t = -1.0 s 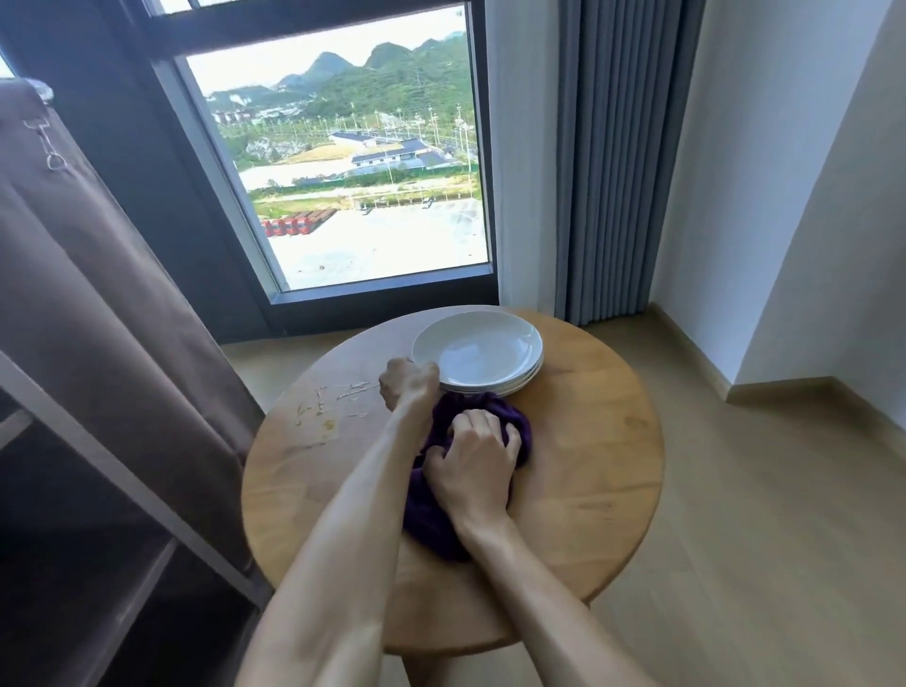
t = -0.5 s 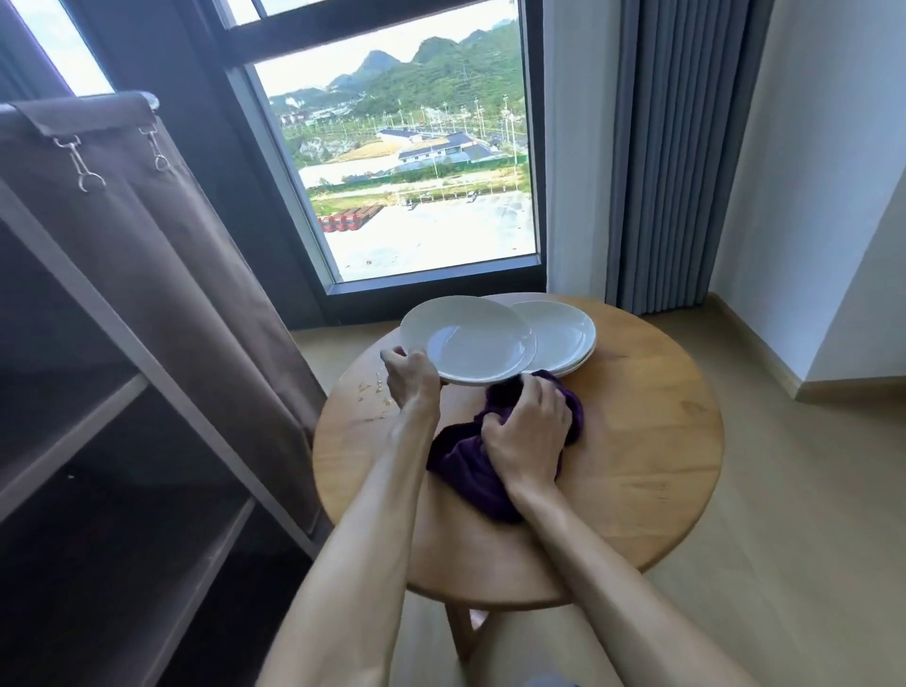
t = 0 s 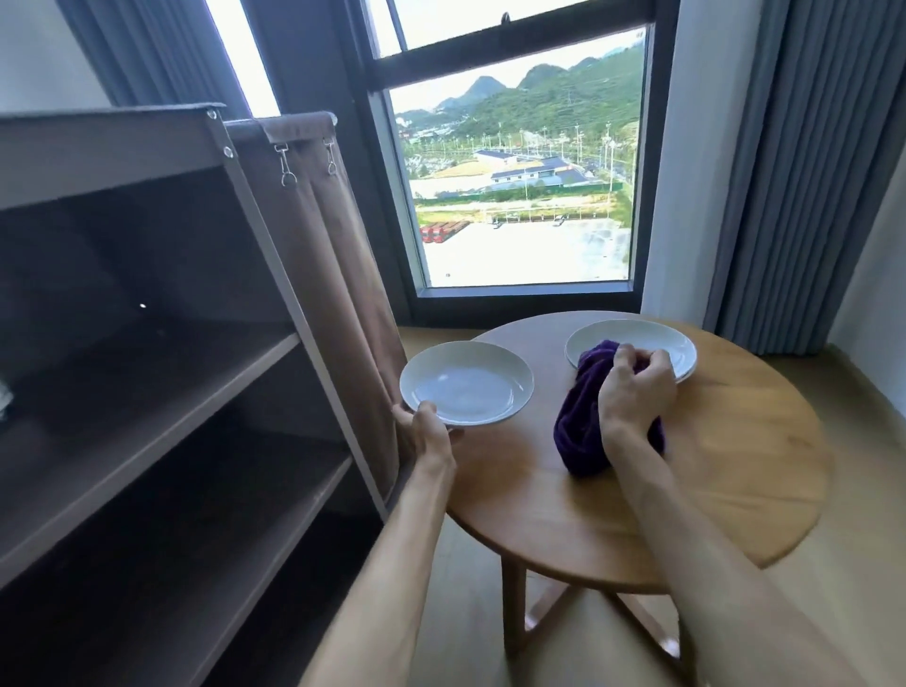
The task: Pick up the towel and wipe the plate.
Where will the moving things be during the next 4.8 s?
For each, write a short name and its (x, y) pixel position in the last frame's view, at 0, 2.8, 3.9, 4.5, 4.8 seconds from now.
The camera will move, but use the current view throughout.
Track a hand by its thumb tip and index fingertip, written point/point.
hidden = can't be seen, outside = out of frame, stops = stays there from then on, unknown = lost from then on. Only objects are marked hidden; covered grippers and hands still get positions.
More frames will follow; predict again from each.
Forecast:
purple towel: (595, 411) (499, 447) (495, 422) (485, 347) (495, 397)
round white plate: (466, 382) (485, 387) (470, 353) (502, 393) (470, 350)
left hand: (433, 411)/(411, 400) (443, 370)/(475, 379) (452, 353)/(446, 324) (460, 332)/(481, 332) (447, 340)/(468, 345)
right hand: (630, 345)/(622, 357) (501, 432)/(521, 424) (488, 408)/(494, 396) (479, 335)/(476, 320) (493, 383)/(499, 375)

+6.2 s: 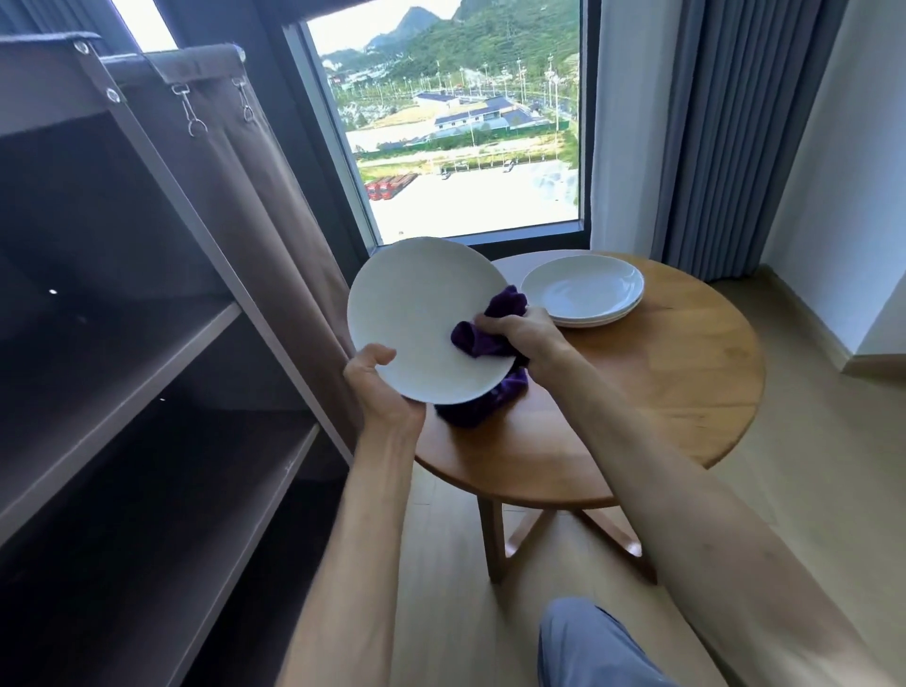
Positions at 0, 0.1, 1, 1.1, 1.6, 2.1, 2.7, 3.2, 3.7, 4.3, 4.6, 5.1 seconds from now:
purple towel: (491, 347) (491, 339) (480, 317) (481, 323) (501, 323) (496, 312) (500, 310) (508, 305) (525, 376) (543, 305) (507, 334) (494, 345)
round white plate: (432, 320) (431, 321) (437, 275) (445, 281) (475, 278) (454, 275) (441, 303) (463, 342) (450, 321) (443, 274) (438, 317) (406, 326)
left hand: (398, 350)/(401, 308) (386, 342)/(400, 300) (447, 331)/(409, 307) (437, 330)/(408, 298) (456, 333)/(432, 300) (457, 342)/(418, 302) (479, 353)/(471, 286) (476, 376)/(492, 365) (409, 328)/(408, 298) (396, 291)/(402, 276) (420, 313)/(405, 307) (389, 317)/(380, 307)
right hand: (472, 326)/(481, 321) (472, 314)/(480, 314) (470, 288)/(477, 302) (471, 299)/(476, 314) (484, 296)/(482, 310) (484, 299)/(493, 308) (483, 285)/(496, 298) (509, 250)/(498, 266) (516, 251)/(499, 280) (572, 244)/(562, 278) (490, 276)/(488, 309) (472, 304)/(472, 327)

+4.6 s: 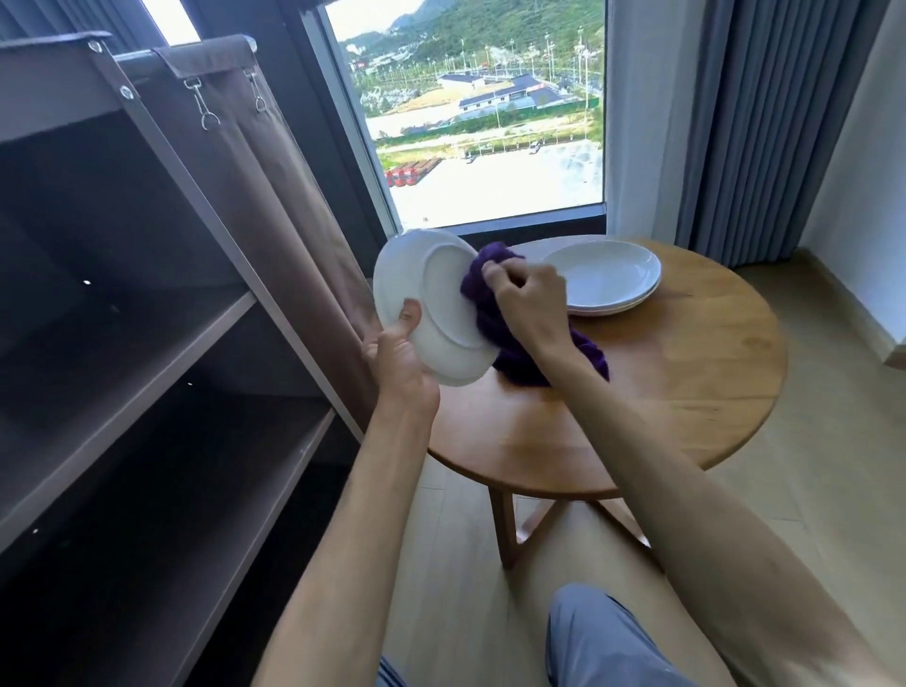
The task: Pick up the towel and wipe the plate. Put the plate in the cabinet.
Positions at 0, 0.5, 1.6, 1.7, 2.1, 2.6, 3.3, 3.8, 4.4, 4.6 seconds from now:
purple towel: (507, 323) (496, 334) (421, 394) (421, 394) (421, 394) (421, 394) (421, 394) (421, 394) (525, 343) (533, 336)
round white plate: (437, 306) (404, 315) outside outside outside outside outside hidden hidden hidden
left hand: (421, 302)/(407, 296) (389, 306)/(379, 297) outside outside outside outside outside (230, 369)/(260, 363) (539, 259)/(516, 263) (558, 289)/(539, 292)
right hand: (492, 265)/(489, 298) (476, 293)/(476, 315) outside outside outside outside outside (331, 287)/(311, 311) (498, 342)/(508, 328) (506, 330)/(522, 303)

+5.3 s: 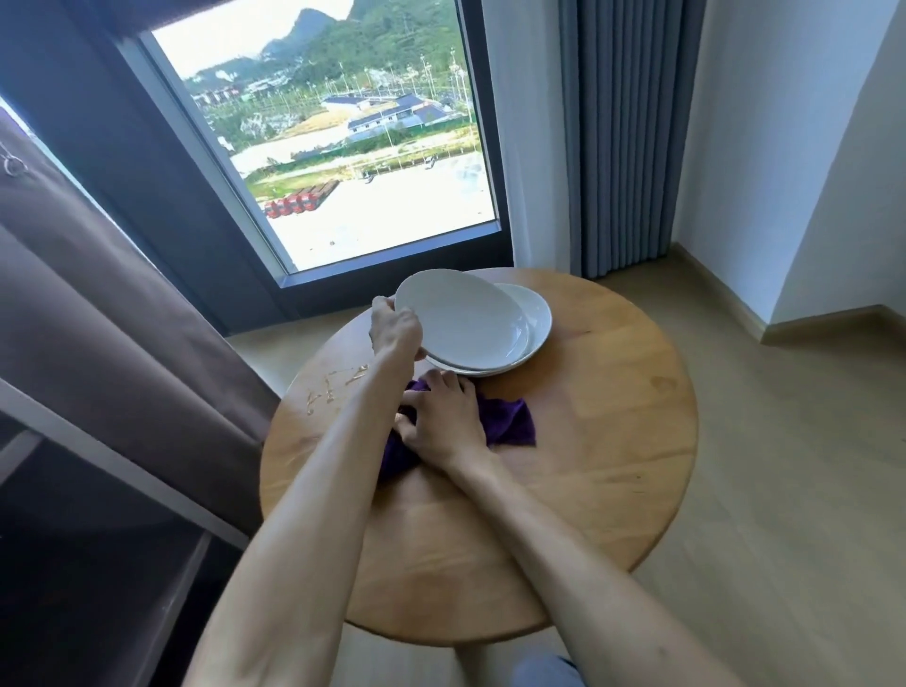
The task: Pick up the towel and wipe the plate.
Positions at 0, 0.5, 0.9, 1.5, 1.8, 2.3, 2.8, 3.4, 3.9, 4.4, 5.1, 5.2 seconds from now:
purple towel: (453, 428) (421, 428) (318, 443) (306, 424) (314, 404) (296, 397) (262, 480) (312, 413) (325, 540) (299, 462) (334, 545) (293, 537)
round white plate: (462, 320) (320, 332) (277, 406) (249, 409) (245, 412) (303, 467) (282, 431) (276, 441) (268, 428) (252, 444) (268, 413) (267, 428)
left hand: (398, 315)/(402, 307) (297, 382)/(284, 361) (278, 438)/(247, 438) (283, 490)/(221, 445) (232, 460)/(202, 413) (270, 494)/(272, 436) (223, 436)/(263, 409) (203, 449)/(237, 418) (195, 433)/(256, 419) (212, 449)/(220, 414) (176, 430)/(243, 400) (183, 432)/(264, 410)
right hand: (394, 411)/(399, 403) (423, 347)/(433, 363) (292, 362)/(283, 356) (310, 432)/(347, 413) (334, 402)/(347, 376) (323, 370)/(315, 321) (230, 440)/(227, 429) (294, 355)/(302, 333) (291, 461)/(300, 465) (271, 354)/(295, 351) (267, 466)/(290, 463) (244, 434)/(275, 436)

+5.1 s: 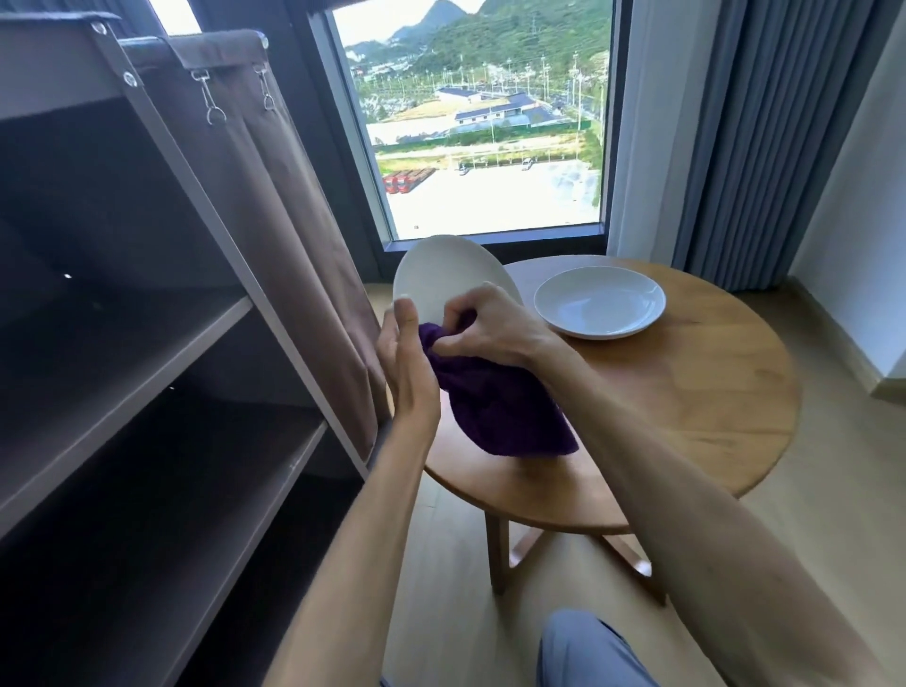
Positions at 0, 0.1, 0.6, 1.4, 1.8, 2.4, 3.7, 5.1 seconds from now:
purple towel: (498, 397) (476, 379) (504, 347) (495, 338) (493, 336) (513, 306) (460, 295) (498, 398)
round white plate: (456, 300) (459, 308) (432, 310) (440, 327) (448, 314) (450, 278) (440, 339) (460, 289)
left hand: (402, 292)/(420, 298) (412, 292)/(439, 306) (398, 316)/(391, 294) (387, 337)/(388, 320) (403, 337)/(381, 322) (463, 333)/(469, 335) (389, 327)/(391, 309) (436, 289)/(425, 297)
right hand: (438, 344)/(454, 348) (429, 316)/(448, 324) (478, 301)/(487, 296) (451, 274)/(500, 243) (480, 342)/(495, 327) (509, 293)/(510, 289) (489, 272)/(481, 241) (498, 326)/(499, 325)

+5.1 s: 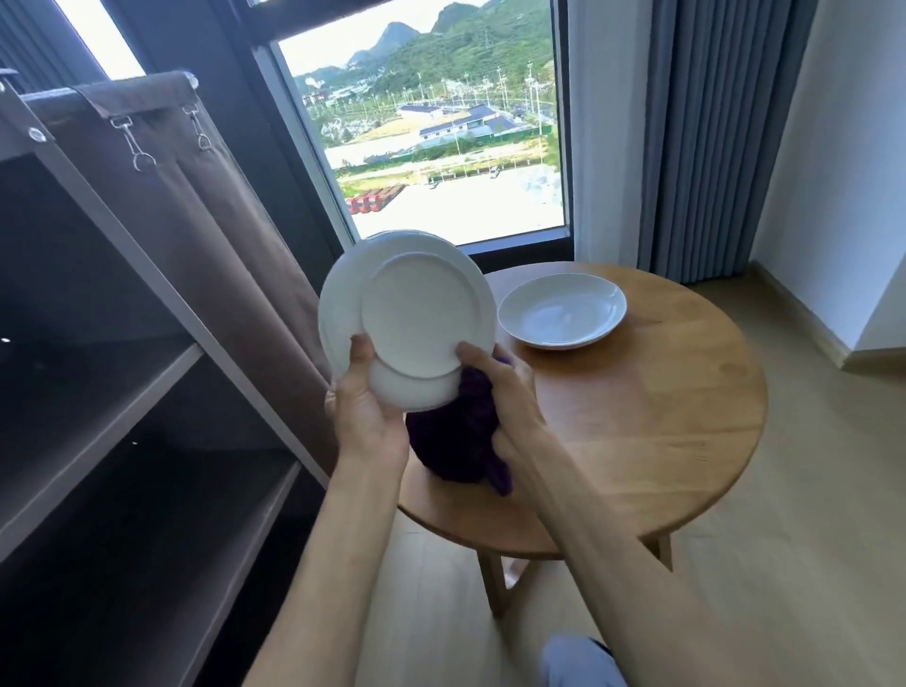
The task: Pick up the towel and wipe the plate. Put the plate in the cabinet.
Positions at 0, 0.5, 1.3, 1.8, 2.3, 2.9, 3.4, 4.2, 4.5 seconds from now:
purple towel: (460, 428) (526, 374) (461, 368) (450, 359) (461, 344) (466, 344) (506, 303) (516, 395) (516, 395)
round white plate: (408, 320) (426, 348) (397, 347) (387, 352) (401, 319) (416, 320) (400, 384) (252, 368) (31, 411)
left hand: (375, 326)/(373, 330) (393, 290)/(301, 272) (413, 394)/(413, 383) (395, 395)/(388, 361) (409, 396)/(374, 344) (426, 407)/(406, 355) (354, 420)/(368, 395) (137, 391)/(129, 391) (15, 470)/outside
right hand: (451, 354)/(454, 351) (440, 343)/(442, 307) (424, 325)/(420, 332) (422, 363)/(465, 339) (441, 345)/(477, 336) (453, 341)/(470, 334) (489, 292)/(536, 281) (333, 326)/(338, 319) (132, 329)/(140, 349)

